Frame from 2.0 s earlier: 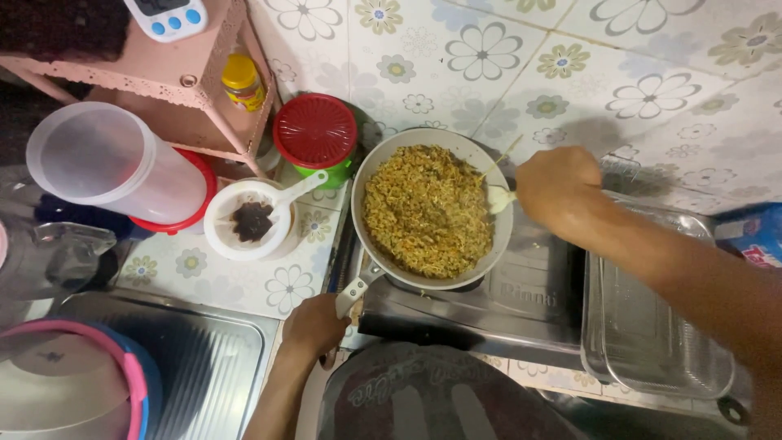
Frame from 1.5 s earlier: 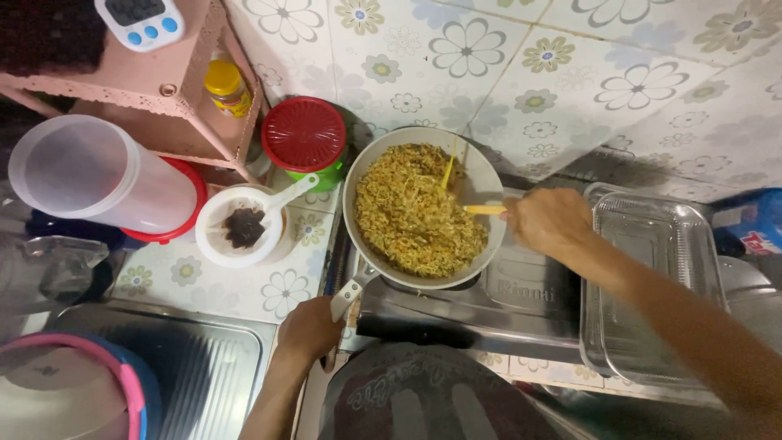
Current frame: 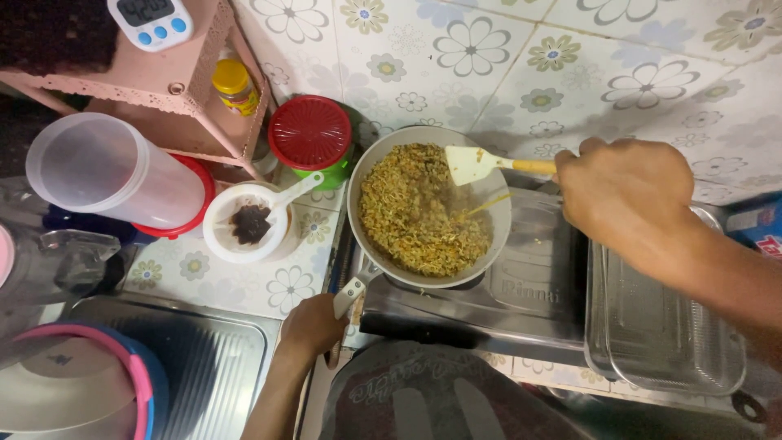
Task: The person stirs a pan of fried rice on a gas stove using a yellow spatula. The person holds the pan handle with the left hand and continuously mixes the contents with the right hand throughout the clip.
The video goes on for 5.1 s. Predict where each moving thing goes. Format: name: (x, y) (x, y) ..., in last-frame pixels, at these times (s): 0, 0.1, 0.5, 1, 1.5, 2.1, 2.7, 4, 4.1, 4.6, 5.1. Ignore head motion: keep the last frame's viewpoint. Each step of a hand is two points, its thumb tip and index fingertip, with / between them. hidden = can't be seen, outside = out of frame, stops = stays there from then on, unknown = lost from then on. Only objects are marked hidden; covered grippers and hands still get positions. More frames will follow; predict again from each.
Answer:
spatula with yellow handle and white blade: (508, 164) (516, 168) (500, 175) (473, 198) (493, 180) (501, 161) (504, 206) (479, 224) (479, 224) (488, 217) (502, 191)
right hand: (599, 187)/(587, 192) (597, 186)/(589, 201) (545, 175)/(547, 190) (514, 201)/(508, 196) (545, 186)/(544, 172) (571, 162)/(573, 161) (540, 186)/(549, 185) (524, 232)/(519, 231) (527, 231)/(522, 230) (542, 213)/(545, 221) (558, 185)/(564, 203)

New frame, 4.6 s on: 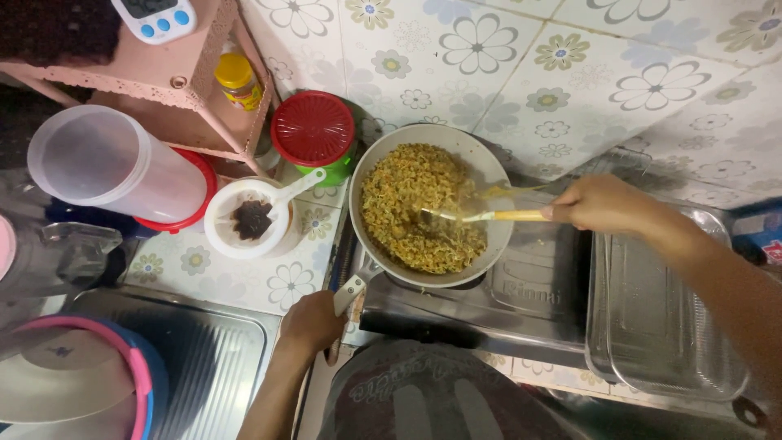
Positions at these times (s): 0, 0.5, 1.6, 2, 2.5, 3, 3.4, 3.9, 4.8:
spatula with yellow handle and white blade: (492, 215) (507, 190) (529, 208) (510, 243) (475, 239) (492, 222) (501, 201) (512, 190) (509, 234)
left hand: (341, 315)/(336, 327) (343, 314)/(336, 326) (348, 318)/(338, 318) (349, 319)/(338, 314) (350, 316)/(340, 307) (348, 317)/(338, 311) (346, 314)/(339, 318) (346, 314)/(338, 317) (350, 317)/(338, 304)
right hand: (547, 212)/(549, 221) (564, 184)/(569, 203) (582, 151)/(594, 175) (553, 216)/(572, 220) (502, 249)/(508, 259) (545, 225)/(551, 236) (554, 201)/(580, 225) (566, 186)/(592, 215) (538, 192)/(559, 192)

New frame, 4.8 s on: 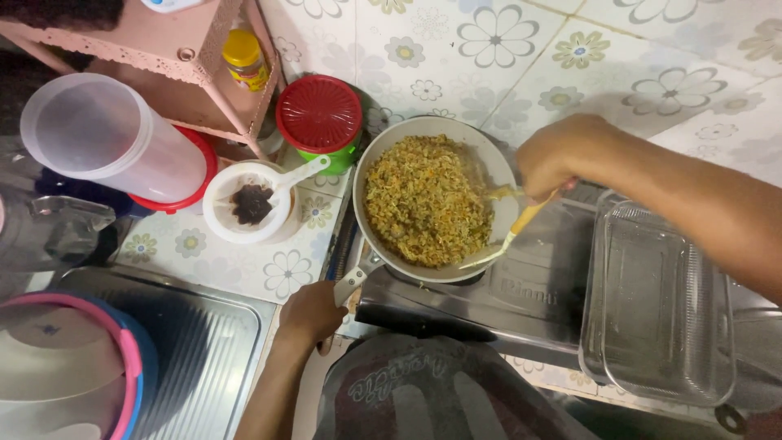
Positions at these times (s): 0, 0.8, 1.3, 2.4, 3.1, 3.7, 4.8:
spatula with yellow handle and white blade: (512, 233) (456, 232) (500, 228) (483, 231) (476, 201) (466, 229) (494, 172)
right hand: (543, 193)/(564, 195) (490, 252)/(499, 270) (547, 250)/(550, 280) (526, 272)/(538, 259) (510, 247)/(514, 260) (495, 271)/(485, 284) (545, 207)/(549, 219)

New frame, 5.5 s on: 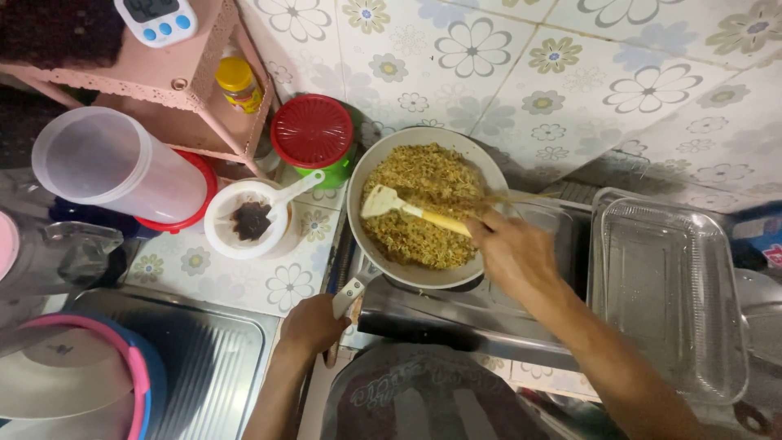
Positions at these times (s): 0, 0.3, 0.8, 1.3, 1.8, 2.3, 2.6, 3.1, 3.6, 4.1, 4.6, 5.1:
spatula with yellow handle and white blade: (422, 214) (466, 211) (489, 247) (441, 272) (429, 251) (483, 245) (515, 235) (482, 289) (404, 250) (458, 241) (507, 260) (458, 281)
left hand: (351, 322)/(336, 308) (351, 322)/(337, 310) (348, 324)/(339, 324) (351, 325)/(337, 310) (351, 324)/(341, 310) (352, 323)/(341, 315) (352, 325)/(342, 324) (355, 325)/(343, 326) (352, 326)/(341, 308) (353, 326)/(341, 312) (353, 330)/(343, 327) (355, 332)/(343, 316)
right hand: (470, 237)/(476, 232) (527, 234)/(525, 221) (547, 216)/(576, 244) (487, 264)/(501, 276) (459, 262)/(462, 285) (528, 260)/(531, 282) (573, 256)/(556, 281) (538, 293)/(565, 310) (436, 272)/(444, 293) (498, 263)/(490, 275) (566, 279)/(561, 301) (505, 284)/(519, 300)

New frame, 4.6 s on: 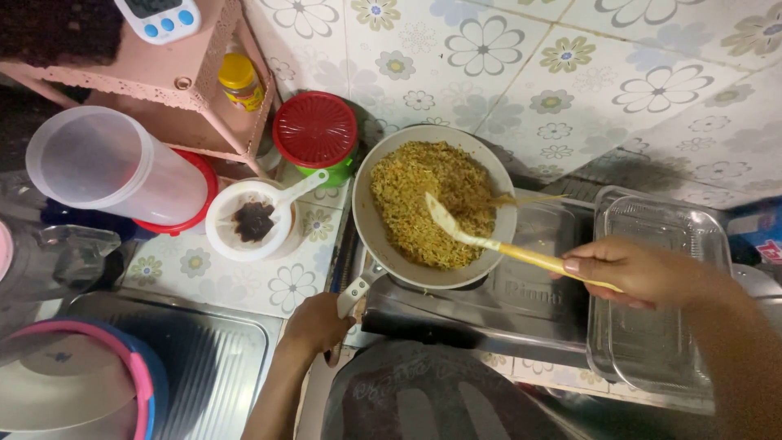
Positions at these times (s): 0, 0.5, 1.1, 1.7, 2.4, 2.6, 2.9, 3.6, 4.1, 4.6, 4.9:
spatula with yellow handle and white blade: (507, 249) (459, 271) (462, 232) (523, 233) (468, 251) (458, 233) (467, 228) (507, 221) (496, 200) (471, 226) (464, 244)
left hand: (354, 322)/(343, 320) (356, 324)/(343, 308) (356, 323)/(343, 307) (352, 324)/(343, 331) (350, 326)/(338, 312) (350, 326)/(337, 311) (349, 327)/(336, 314) (344, 322)/(337, 325) (342, 323)/(334, 309) (343, 323)/(332, 308) (340, 320)/(334, 322)
right hand: (567, 267)/(562, 289) (506, 273)/(520, 288) (504, 239)/(505, 263) (591, 249)/(575, 273) (509, 271)/(520, 280) (495, 264)/(505, 273) (512, 232)/(511, 246) (564, 243)/(560, 265) (535, 261)/(537, 241) (497, 296)/(497, 268) (497, 303)/(492, 277)

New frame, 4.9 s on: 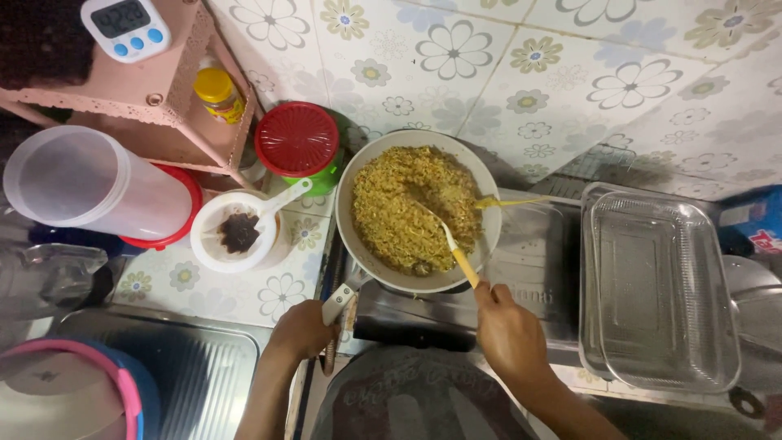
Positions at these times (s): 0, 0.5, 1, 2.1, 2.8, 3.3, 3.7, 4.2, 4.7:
spatula with yellow handle and white blade: (455, 249) (485, 243) (504, 242) (526, 198) (517, 208) (483, 191) (468, 191) (478, 196) (443, 197)
right hand: (490, 307)/(484, 281) (520, 310)/(517, 282) (528, 306)/(527, 284) (606, 232)/(591, 235) (585, 191)/(596, 207) (549, 197)/(555, 212) (541, 207)/(547, 218) (546, 212)/(554, 226) (498, 219)/(498, 240)

